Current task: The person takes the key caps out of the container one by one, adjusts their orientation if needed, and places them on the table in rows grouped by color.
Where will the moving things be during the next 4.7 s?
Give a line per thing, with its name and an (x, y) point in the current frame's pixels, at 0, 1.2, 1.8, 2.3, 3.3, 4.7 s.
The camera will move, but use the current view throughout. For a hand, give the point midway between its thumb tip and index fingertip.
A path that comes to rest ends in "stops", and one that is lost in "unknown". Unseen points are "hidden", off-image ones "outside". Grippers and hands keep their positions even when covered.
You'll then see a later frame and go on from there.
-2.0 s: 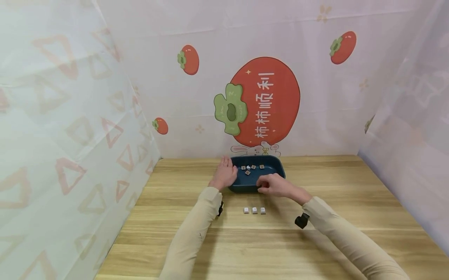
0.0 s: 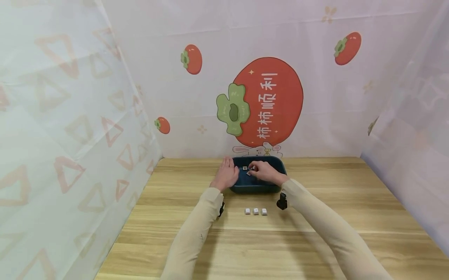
white keycap: (250, 168) (250, 167) (250, 168) (251, 167) (256, 170) (264, 171)
right hand: (250, 171) (250, 169) (250, 169) (250, 170) (255, 171) (263, 173)

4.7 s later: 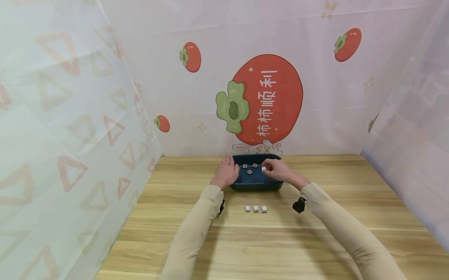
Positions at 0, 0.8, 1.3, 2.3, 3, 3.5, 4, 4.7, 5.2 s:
white keycap: (264, 169) (266, 178) (268, 185) (271, 201) (271, 208) stops
right hand: (263, 171) (266, 180) (266, 187) (270, 205) (271, 211) (270, 211) (271, 203) (267, 188) (264, 179)

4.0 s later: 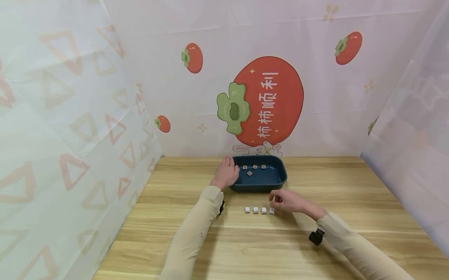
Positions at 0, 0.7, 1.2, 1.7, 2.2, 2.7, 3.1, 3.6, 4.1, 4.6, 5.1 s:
right hand: (271, 205) (267, 189) (264, 180) (260, 176) (257, 175) (253, 174) stops

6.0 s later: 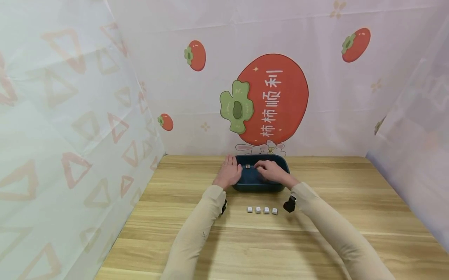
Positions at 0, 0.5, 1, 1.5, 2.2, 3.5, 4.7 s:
pink keycap: (259, 169) (263, 171) (265, 175) (263, 187) (258, 199) (250, 217) (250, 217)
right hand: (256, 169) (262, 174) (264, 177) (262, 190) (257, 202) (248, 220) (249, 220)

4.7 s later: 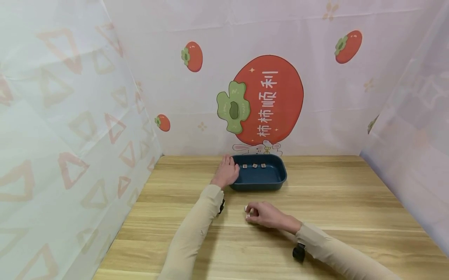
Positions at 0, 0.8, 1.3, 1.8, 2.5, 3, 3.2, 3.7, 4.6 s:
right hand: (247, 218) (253, 196) (257, 183) (259, 175) (261, 170) (262, 167) stops

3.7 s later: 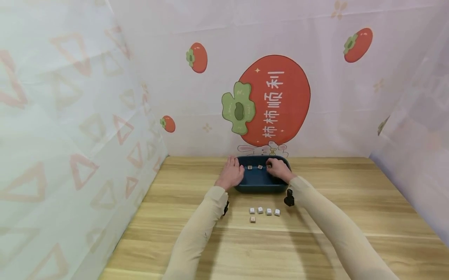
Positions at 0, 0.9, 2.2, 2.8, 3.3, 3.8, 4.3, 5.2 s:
pink keycap: (269, 166) (269, 166) (269, 166) (269, 168) (271, 170) (270, 174) (270, 181) (264, 202)
right hand: (267, 167) (268, 168) (268, 167) (268, 170) (270, 172) (269, 177) (269, 184) (264, 206)

